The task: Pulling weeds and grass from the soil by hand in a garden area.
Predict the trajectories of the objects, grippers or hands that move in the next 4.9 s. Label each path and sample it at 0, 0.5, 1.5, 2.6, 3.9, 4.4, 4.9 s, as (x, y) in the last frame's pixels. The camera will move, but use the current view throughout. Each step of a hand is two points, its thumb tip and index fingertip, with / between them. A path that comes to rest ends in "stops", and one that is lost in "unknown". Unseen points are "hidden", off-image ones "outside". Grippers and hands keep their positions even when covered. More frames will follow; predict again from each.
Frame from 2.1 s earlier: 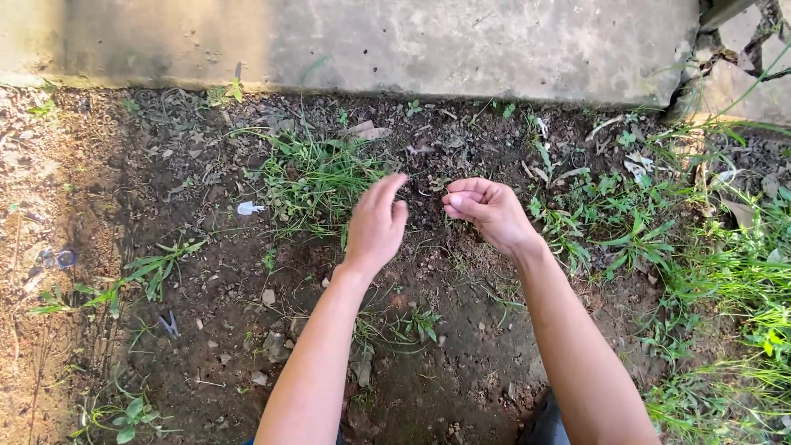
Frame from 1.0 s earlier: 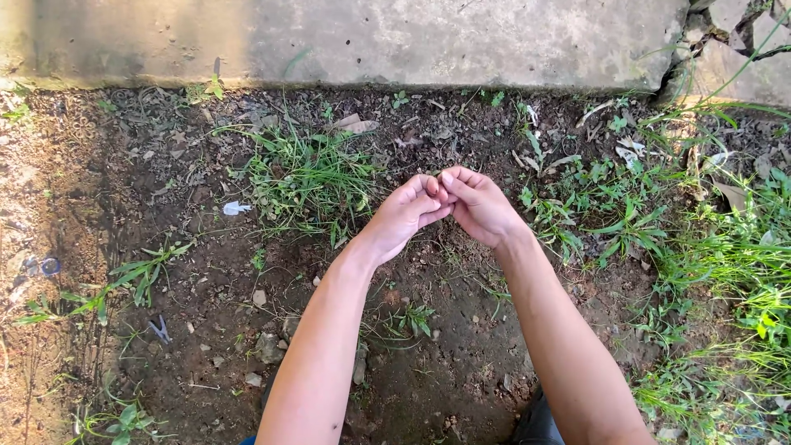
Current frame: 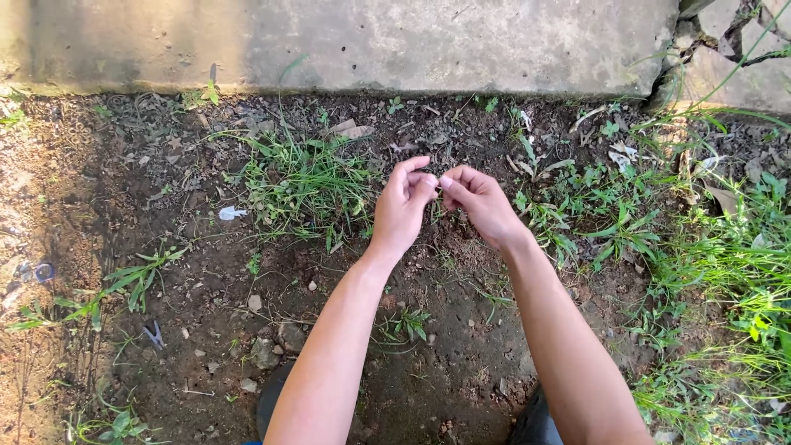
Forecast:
left hand: (436, 183)/(430, 164) (433, 194)/(428, 179) (339, 200)/(342, 166) (345, 213)/(344, 183) (365, 234)/(358, 215) (370, 227)/(370, 196) (390, 236)/(390, 201)
right hand: (449, 174)/(448, 186) (436, 193)/(440, 192) (388, 209)/(388, 183) (382, 207)/(385, 204) (431, 181)/(432, 163) (423, 204)/(426, 199) (432, 196)/(432, 196)

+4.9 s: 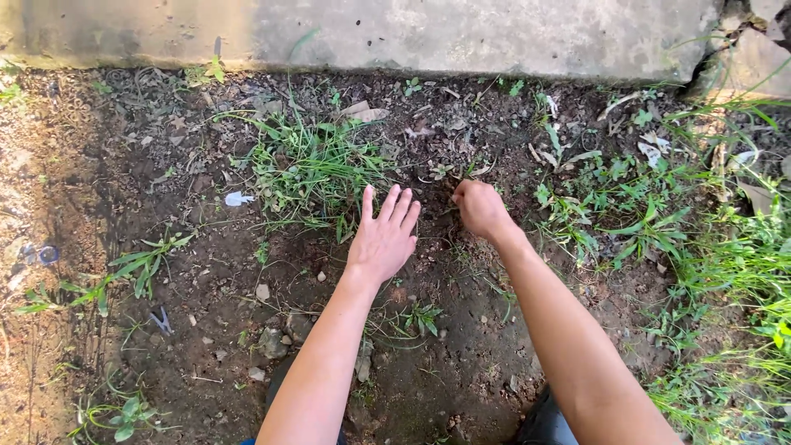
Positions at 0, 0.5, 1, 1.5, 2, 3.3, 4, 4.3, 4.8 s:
small pale weed sprig: (440, 172) (440, 172) (440, 172) (440, 172) hidden hidden (432, 195) hidden hidden
small grass tuft: (457, 198) (482, 195) hidden hidden hidden hidden hidden hidden hidden
left hand: (415, 238)/(417, 201) (414, 225)/(411, 187) (431, 263)/(420, 249) (455, 272)/(470, 260) (410, 221)/(415, 202) (373, 211)/(360, 174) (338, 229)/(345, 208) (376, 219)/(361, 226) (531, 334)/(583, 313)
right hand: (461, 196)/(461, 195) (491, 185)/(489, 182) (439, 203)/(434, 179) (379, 305)/(366, 272) (529, 202)/(532, 167) (448, 163)/(451, 161) (430, 197)/(439, 197) (396, 170)/(399, 132) (461, 174)/(465, 164)

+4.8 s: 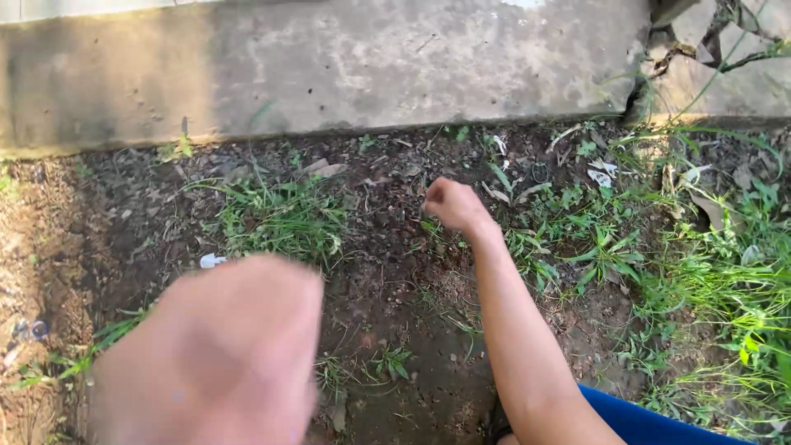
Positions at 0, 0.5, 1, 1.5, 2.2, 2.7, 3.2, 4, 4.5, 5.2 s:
small green seedling: (366, 143) (366, 143) (366, 143) (366, 143) (366, 143) (366, 143) (338, 123) (406, 44) hidden hidden
thin green weed sprout: (430, 225) (429, 215) (423, 222) (412, 216) hidden hidden hidden hidden hidden hidden
left hand: (352, 364)/(367, 348) (327, 384)/(347, 332) (411, 230)/(413, 192) (357, 262)/(352, 225) (341, 238)/(320, 199) (326, 218)/(305, 178) (327, 209)/(304, 175) (301, 219)/(266, 190) (317, 230)/(286, 195) (434, 240)/(428, 203)
right hand: (425, 207)/(429, 197) (418, 231)/(423, 217) (419, 225)/(427, 224) (429, 210)/(437, 220) (371, 206)/(372, 177) (367, 160)/(385, 145) (369, 138)/(377, 140) (434, 59)/(430, 62) (406, 166)/(408, 167) (451, 245)/(455, 219)

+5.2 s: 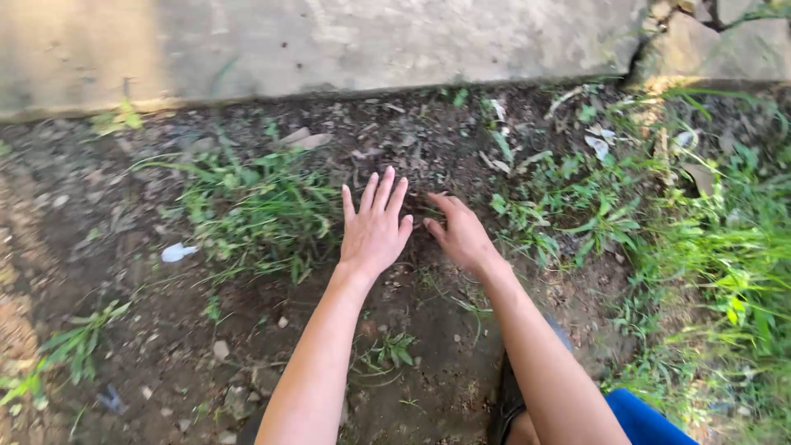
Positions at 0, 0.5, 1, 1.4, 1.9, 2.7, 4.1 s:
small broadleaf weed: (499, 203) (505, 212) (490, 209) (501, 200) (420, 198) hidden hidden
leafy weed sprig: hidden hidden hidden hidden (526, 213) (497, 204) (509, 200)
left hand: (408, 217)/(399, 177) (448, 222)/(449, 188) (440, 213)/(443, 175) (414, 220)/(410, 182) (405, 198)/(395, 153) (400, 219)/(397, 182) (388, 210)/(386, 172)
right hand: (425, 221)/(429, 192) (498, 212)/(502, 203) (491, 205)/(491, 207) (504, 192)/(505, 182) (460, 204)/(457, 193) (491, 213)/(499, 202) (512, 192)/(513, 199)

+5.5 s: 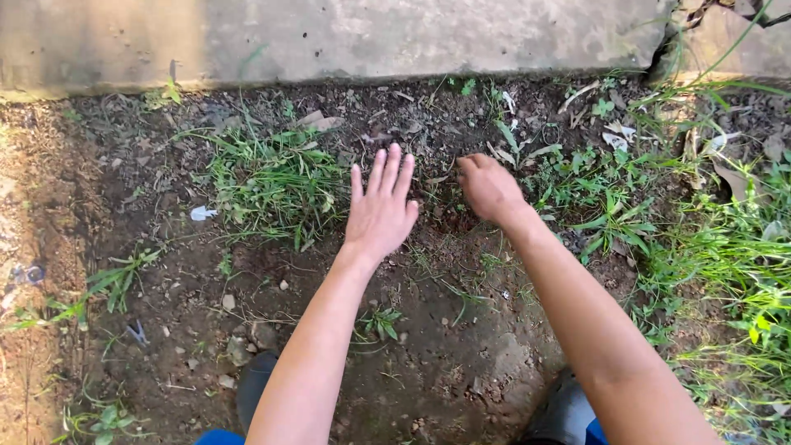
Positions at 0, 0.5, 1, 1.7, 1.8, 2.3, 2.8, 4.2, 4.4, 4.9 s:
weed with long pale leaves: (515, 148) (559, 131) (538, 155) (551, 175) (551, 172) (403, 163) hidden hidden hidden hidden
left hand: (410, 198)/(402, 153) (432, 222)/(429, 177) (426, 219)/(419, 175) (421, 204)/(415, 159) (420, 202)/(414, 156) (335, 219)/(311, 174) (348, 221)/(326, 175) (415, 206)/(410, 163) (413, 208)/(408, 164) (408, 206)/(404, 163)
right hand: (458, 178)/(460, 161) (506, 162)/(510, 159) (510, 169)/(517, 179) (552, 170)/(535, 168) (545, 173)/(528, 165) (429, 154)/(424, 144) (448, 146)/(454, 156) (497, 179)/(517, 188) stops

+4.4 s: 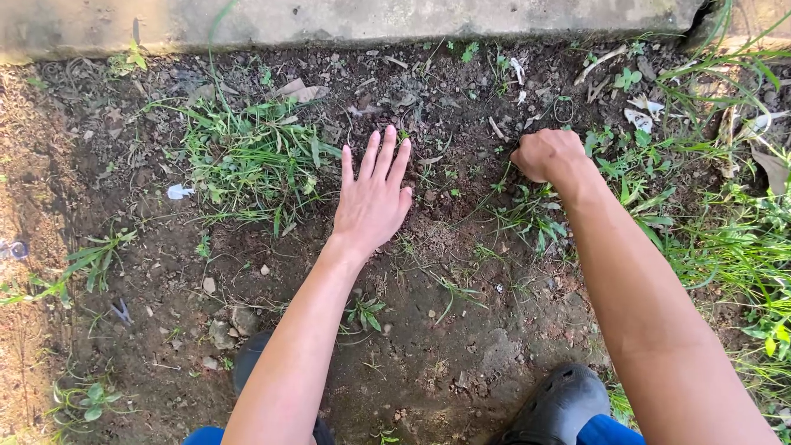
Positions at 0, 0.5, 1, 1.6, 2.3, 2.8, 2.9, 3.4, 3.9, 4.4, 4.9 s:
weed with soil-covered roots: (515, 162) (514, 163) (522, 173) (500, 101) (504, 176) (484, 175) (479, 166) hidden hidden hidden hidden
left hand: (407, 187)/(403, 138) (401, 186)/(397, 137) (396, 187)/(398, 138) (399, 184)/(398, 137) (394, 189)/(388, 139) (371, 193)/(359, 146) (350, 191)/(331, 144) (314, 199)/(271, 150) (401, 185)/(401, 138) (419, 189)/(431, 149) (472, 194)/(488, 155)
right hand: (512, 154)/(534, 163) (517, 155)/(532, 168) (531, 165)/(542, 181) (514, 117)/(522, 122) (514, 166)/(518, 173) (487, 177)/(499, 182) (482, 174)/(492, 178) (383, 167)/(385, 146) (530, 164)/(536, 141) (563, 195)/(579, 200) (590, 178)/(591, 144)

